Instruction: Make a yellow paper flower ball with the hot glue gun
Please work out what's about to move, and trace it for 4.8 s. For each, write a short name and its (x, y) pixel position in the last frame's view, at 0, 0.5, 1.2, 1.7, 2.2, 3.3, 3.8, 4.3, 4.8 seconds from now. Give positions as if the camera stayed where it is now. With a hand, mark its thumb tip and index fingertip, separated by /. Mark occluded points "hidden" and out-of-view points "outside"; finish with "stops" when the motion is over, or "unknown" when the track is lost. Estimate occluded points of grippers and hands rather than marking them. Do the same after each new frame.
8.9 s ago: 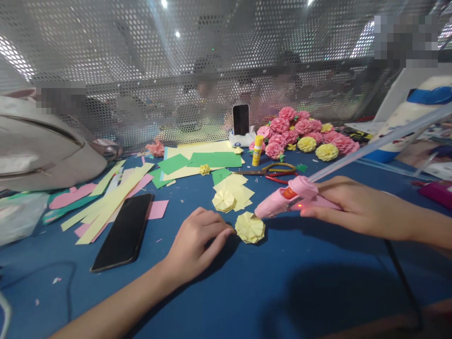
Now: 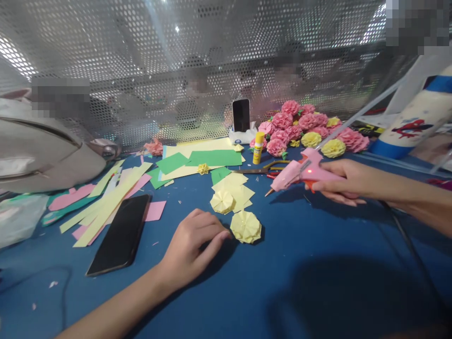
pink hot glue gun: (302, 171) (315, 188) hidden hidden hidden hidden hidden (373, 196) (373, 196)
folded yellow paper petal layer: (222, 202) (227, 199) (241, 193) (245, 193) (245, 199) (250, 219) (250, 220) (249, 223) hidden
left hand: (225, 232)/(232, 242) (228, 210)/(225, 188) (244, 198)/(240, 188) (247, 193)/(245, 187) (244, 206)/(247, 195) (242, 220)/(251, 218) (242, 223)/(252, 222) (240, 226)/(254, 229) (241, 215)/(240, 207)
right hand: (304, 186)/(324, 196) (313, 192)/(328, 210) (286, 192)/(268, 174) (269, 198)/(257, 187) (271, 196)/(260, 189) (277, 223)/(265, 221) (274, 225)/(259, 225) (270, 224)/(258, 230) (272, 232)/(262, 237)

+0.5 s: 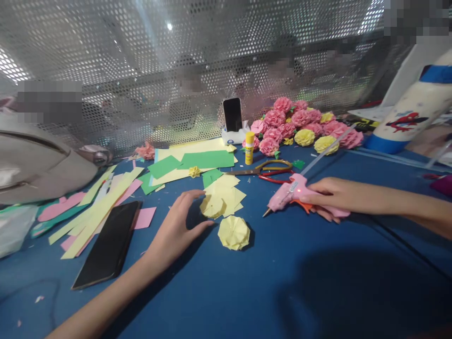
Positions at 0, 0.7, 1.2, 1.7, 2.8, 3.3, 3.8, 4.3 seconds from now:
pink hot glue gun: (298, 193) hidden hidden hidden hidden hidden (338, 217) (338, 217)
folded yellow paper petal layer: (213, 205) (223, 201) (223, 202) (225, 209) (231, 229) (231, 230) (231, 233) hidden
left hand: (211, 218)/(208, 196) (219, 210)/(218, 197) (217, 207)/(219, 198) (218, 219)/(221, 207) (217, 234)/(226, 231) (218, 236)/(229, 235) (215, 239)/(231, 242) (216, 228)/(219, 217)
right hand: (297, 197)/(314, 215) (261, 204)/(243, 184) (239, 212)/(226, 201) (243, 210)/(231, 201) (250, 238)/(238, 235) (247, 240)/(235, 239) (244, 238)/(235, 244) (245, 248)/(238, 252)

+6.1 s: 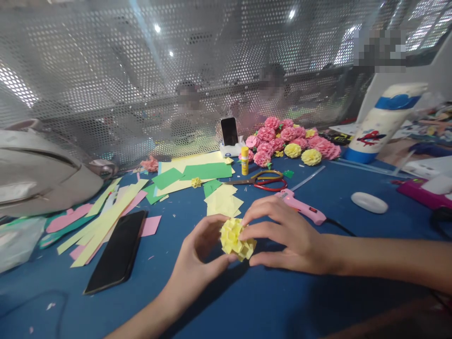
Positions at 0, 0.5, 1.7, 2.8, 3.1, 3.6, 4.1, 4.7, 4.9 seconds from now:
yellow paper flower ball: (237, 239) (235, 242) (228, 237) (228, 257) (228, 258) (193, 213) (191, 216) (197, 219) (203, 227)
left hand: (240, 254)/(231, 222) (221, 234)/(240, 229) (226, 266)/(217, 230) (231, 266)/(228, 243) (230, 271)/(225, 245) (190, 215)/(199, 201) (187, 220)/(194, 199) (189, 220)/(204, 206) (194, 229)/(209, 215)
right hand: (253, 261)/(242, 239) (256, 276)/(241, 224) (240, 267)/(224, 214) (238, 282)/(230, 243) (238, 284)/(230, 244) (239, 253)/(226, 233) (238, 261)/(224, 245) (238, 277)/(213, 246) (237, 281)/(212, 244)

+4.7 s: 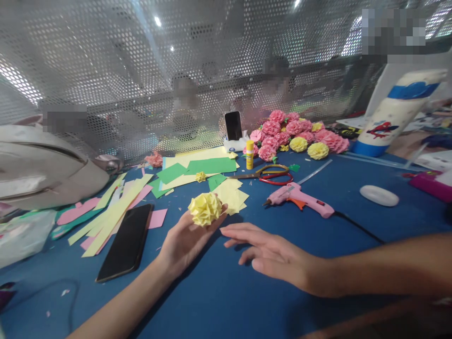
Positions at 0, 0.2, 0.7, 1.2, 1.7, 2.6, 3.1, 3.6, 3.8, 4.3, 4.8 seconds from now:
yellow paper flower ball: (206, 209) (212, 216) (206, 208) (214, 216) (210, 212) (216, 217) (218, 217) (213, 214) stops
left hand: (198, 210)/(212, 196) (204, 218)/(218, 205) (201, 210)/(213, 201) (207, 218)/(221, 206) (205, 213)/(215, 202) (211, 218)/(221, 208) (212, 217)/(222, 208) (209, 215)/(219, 206) (207, 214)/(218, 206) (214, 218)/(223, 208) (210, 215)/(221, 207)
right hand: (251, 262)/(224, 234) (251, 266)/(223, 232) (251, 263)/(220, 236) (250, 266)/(221, 232) (253, 266)/(222, 233) (257, 268)/(227, 235) (257, 269)/(225, 237) (258, 280)/(220, 247) (258, 280)/(221, 245) (260, 274)/(227, 235) (258, 279)/(224, 239)

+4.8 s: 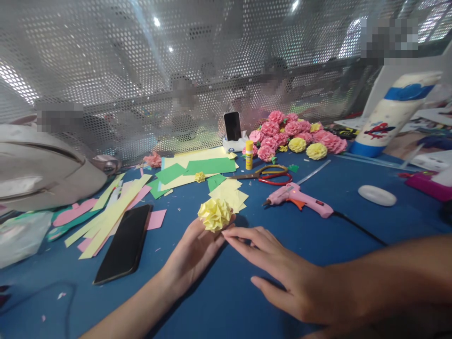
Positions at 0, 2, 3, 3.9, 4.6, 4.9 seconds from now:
yellow paper flower ball: (215, 215) (209, 208) (211, 211) (220, 225) (216, 227) (217, 232)
left hand: (210, 216)/(221, 208) (204, 210)/(213, 198) (206, 213)/(214, 207) (228, 235)/(215, 200) (232, 240)/(221, 212) (231, 240)/(223, 216)
right hand: (259, 280)/(224, 239) outside/(241, 333) (253, 289)/(233, 284) (255, 272)/(230, 239) (258, 269)/(232, 246) (261, 273)/(233, 238)

